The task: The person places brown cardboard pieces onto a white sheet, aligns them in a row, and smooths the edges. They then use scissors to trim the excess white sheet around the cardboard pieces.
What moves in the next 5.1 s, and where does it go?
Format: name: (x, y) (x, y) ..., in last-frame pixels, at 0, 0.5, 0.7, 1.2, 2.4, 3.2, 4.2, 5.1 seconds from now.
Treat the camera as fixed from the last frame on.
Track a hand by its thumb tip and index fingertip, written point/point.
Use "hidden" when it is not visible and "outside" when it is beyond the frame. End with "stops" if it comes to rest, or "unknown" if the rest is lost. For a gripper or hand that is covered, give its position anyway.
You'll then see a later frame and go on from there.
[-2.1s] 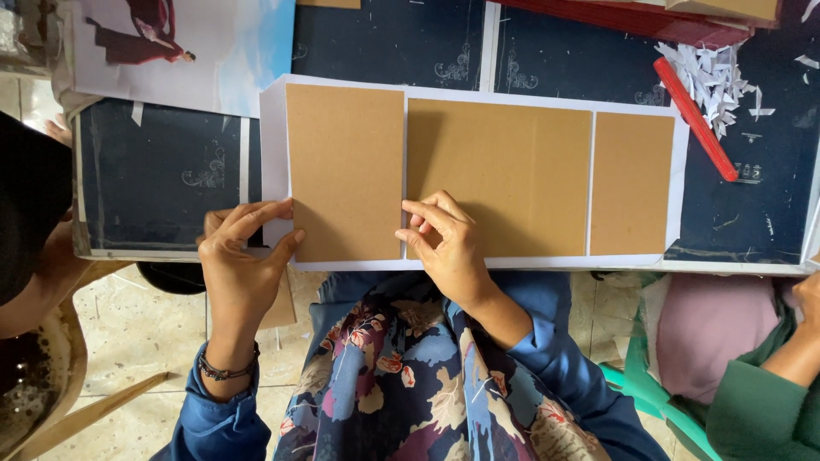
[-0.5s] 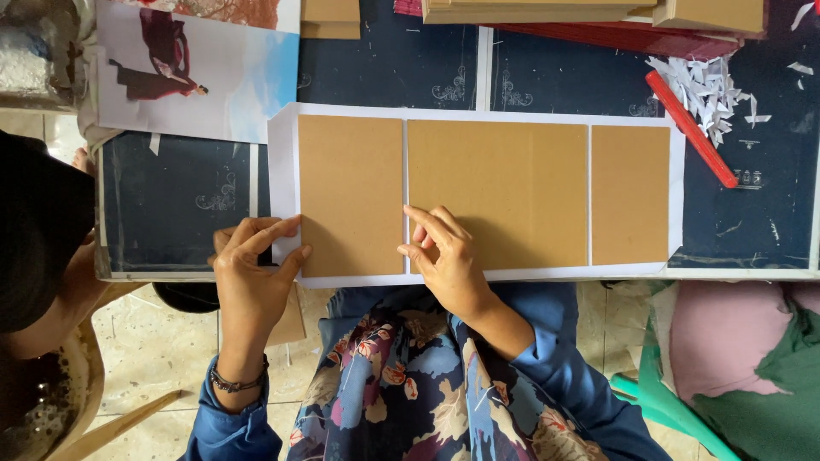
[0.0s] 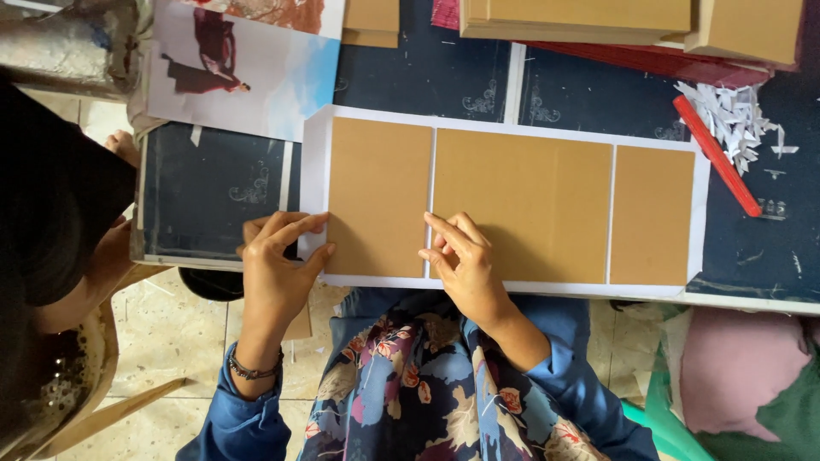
left hand: (330, 248)/(324, 216) (333, 252)/(325, 219) (332, 252)/(324, 217) (388, 271)/(398, 247) (430, 272)/(431, 244) (371, 271)/(387, 248) (329, 277)/(326, 233) (332, 279)/(331, 235)
right hand: (421, 250)/(424, 215) (421, 250)/(424, 216) (421, 251)/(424, 217) (571, 251)/(574, 231) (609, 277)/(611, 253) (608, 275)/(605, 255) (419, 270)/(423, 242) (430, 276)/(433, 244)

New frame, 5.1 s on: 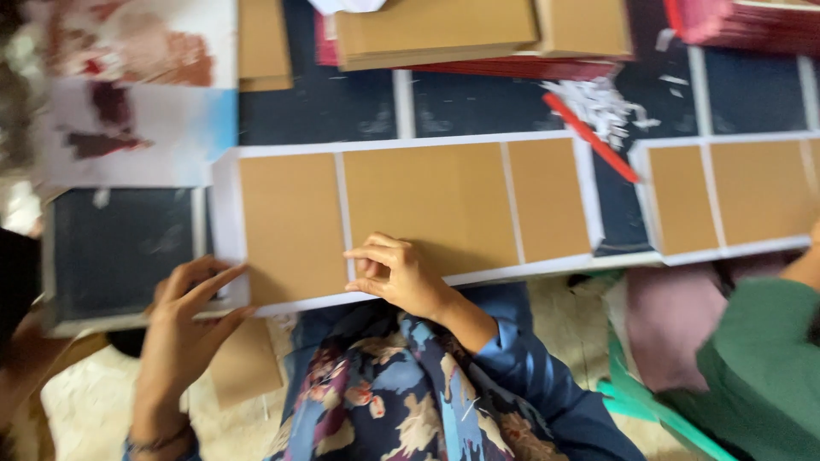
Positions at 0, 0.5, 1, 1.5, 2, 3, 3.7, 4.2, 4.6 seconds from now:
white cover sheet with brown cardboard panels: (410, 215) (411, 222) (411, 215) (404, 241) (374, 250) (351, 248) (473, 208) outside outside
medium brown cardboard panel: (292, 228) (289, 232) (291, 229) (285, 282) (246, 283) (218, 259) (325, 203) outside outside
red smoothing stick: (591, 137) (582, 135) (362, 210) (514, 187) (588, 149) (596, 164) stops
left hand: (252, 311)/(243, 269) (224, 284)/(208, 263) (229, 275)/(200, 247) (240, 278)/(178, 244) (203, 293)/(182, 271) (165, 301)/(152, 258) (286, 230)/(269, 186) outside (594, 105)/(603, 100)
right hand: (348, 289)/(345, 258) (576, 136)/(569, 114) (353, 211)/(320, 203) (497, 188)/(482, 163) (593, 155)/(588, 131) (538, 281)/(547, 283) (630, 275)/(648, 262) outside (726, 130)/(729, 121)

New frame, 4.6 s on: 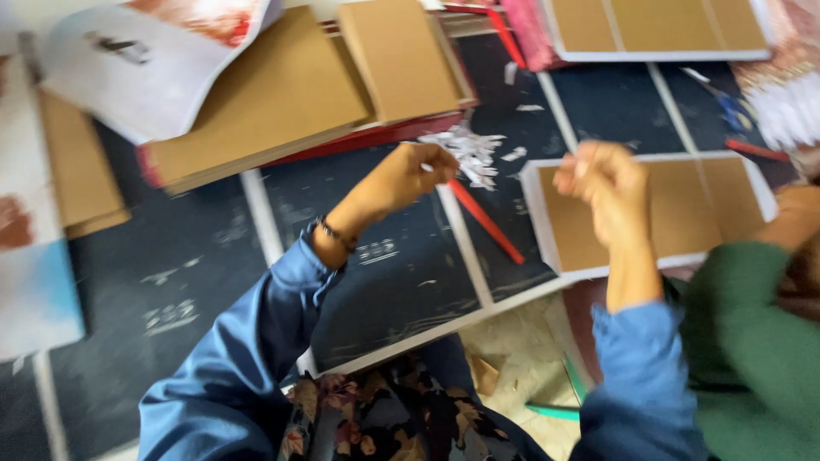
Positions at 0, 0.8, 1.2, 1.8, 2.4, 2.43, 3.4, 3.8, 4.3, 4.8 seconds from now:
long white sheet with printed back: (156, 61) (182, 65) (194, 237) (297, 310) (246, 334) (244, 335) (233, 341) stops
small brown cardboard panel: (400, 58) (400, 58) (400, 58) (400, 58) (400, 58) (400, 58) (400, 58) (410, 86) (430, 102) (396, 255)
left hand: (446, 171)/(456, 163) (83, 94)/(82, 93) (255, 259)/(249, 255) (177, 334)/(185, 324) (25, 413)/(9, 404) (26, 413)/(5, 405) outside outside (34, 445)/(5, 427) (392, 314)/(373, 279)
right hand: (582, 165)/(583, 155) (453, 267)/(449, 257) (314, 321)/(314, 280) (405, 277)/(401, 254) (468, 252)/(461, 242) (469, 251)/(461, 244) (427, 84)/(467, 55) (432, 79)/(478, 54) (479, 65)/(499, 59) (465, 267)/(486, 237)

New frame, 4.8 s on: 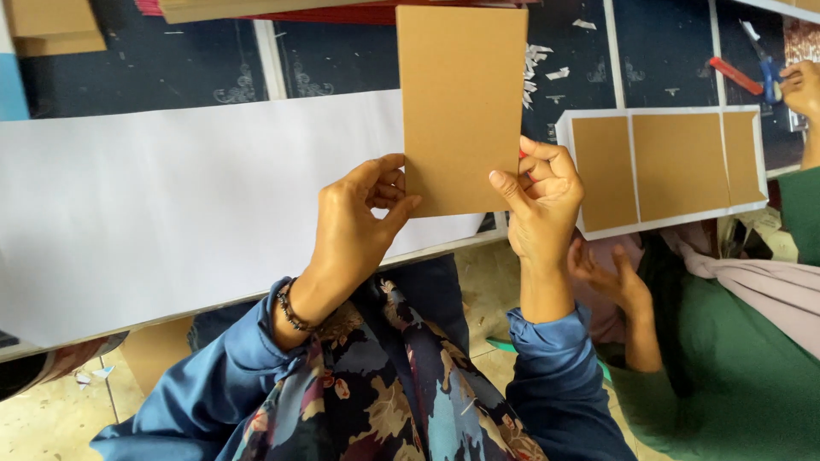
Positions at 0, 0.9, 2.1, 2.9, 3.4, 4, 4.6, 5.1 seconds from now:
small brown cardboard panel: (461, 110) (446, 157) (434, 161) (433, 161) (427, 162) stops
left hand: (415, 203)/(399, 162) (402, 225)/(397, 194) (392, 227)/(388, 203) (393, 227)/(388, 204) (393, 227)/(389, 196) (391, 226)/(388, 196) (372, 203)/(379, 201) (371, 208)/(383, 201)
right hand: (494, 171)/(522, 140) (480, 196)/(485, 171) (470, 199)/(475, 173) (469, 199)/(475, 173) (468, 199)/(472, 174) (467, 199)/(469, 173) (467, 198)/(468, 174) (475, 194)/(468, 174)

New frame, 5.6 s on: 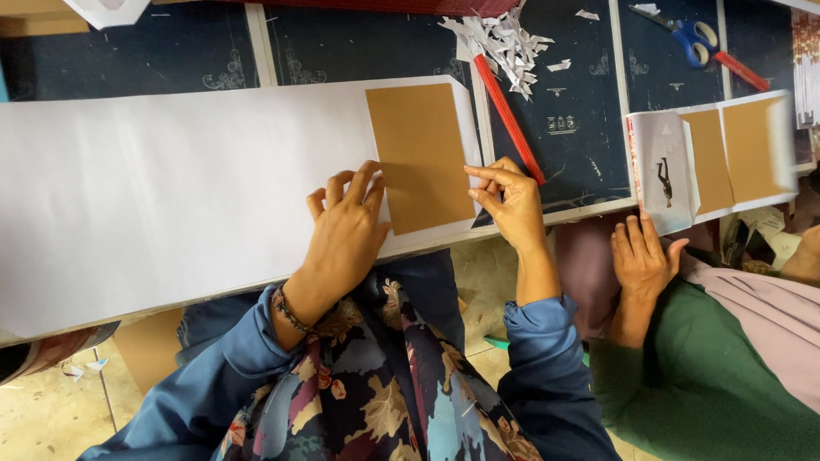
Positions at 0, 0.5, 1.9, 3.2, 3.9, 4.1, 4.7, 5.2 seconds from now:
left hand: (384, 230)/(378, 183) (382, 231)/(379, 183) (383, 225)/(379, 184) (394, 236)/(383, 193) (393, 235)/(382, 194) (390, 230)/(382, 194) (379, 213)/(376, 169) (378, 215)/(376, 168)

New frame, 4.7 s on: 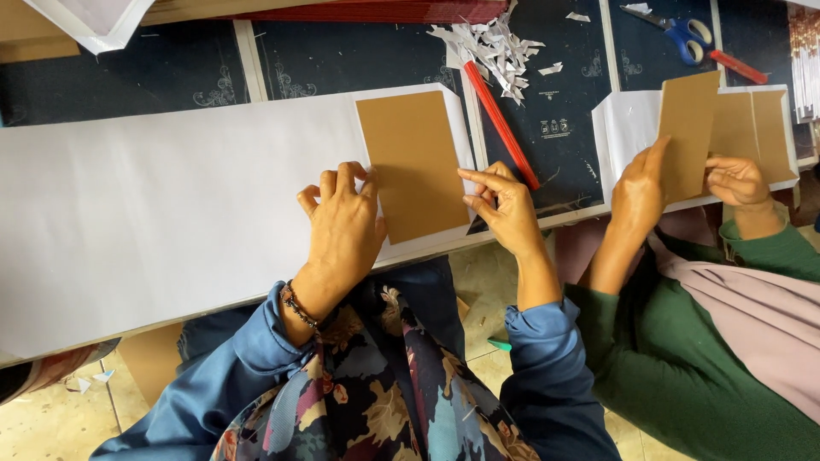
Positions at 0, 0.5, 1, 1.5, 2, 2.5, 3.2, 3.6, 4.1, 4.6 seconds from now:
folded white printed sheet: (92, 22) (92, 22) (92, 22) (92, 22) (92, 22) (92, 22) (92, 22) (92, 22) (92, 22) outside
left hand: (374, 223)/(370, 179) (373, 225)/(370, 178) (374, 223)/(370, 179) (373, 223)/(370, 179) (374, 222)/(370, 178) (374, 220)/(370, 178) (368, 220)/(371, 180) (228, 87)/(219, 69) outside outside

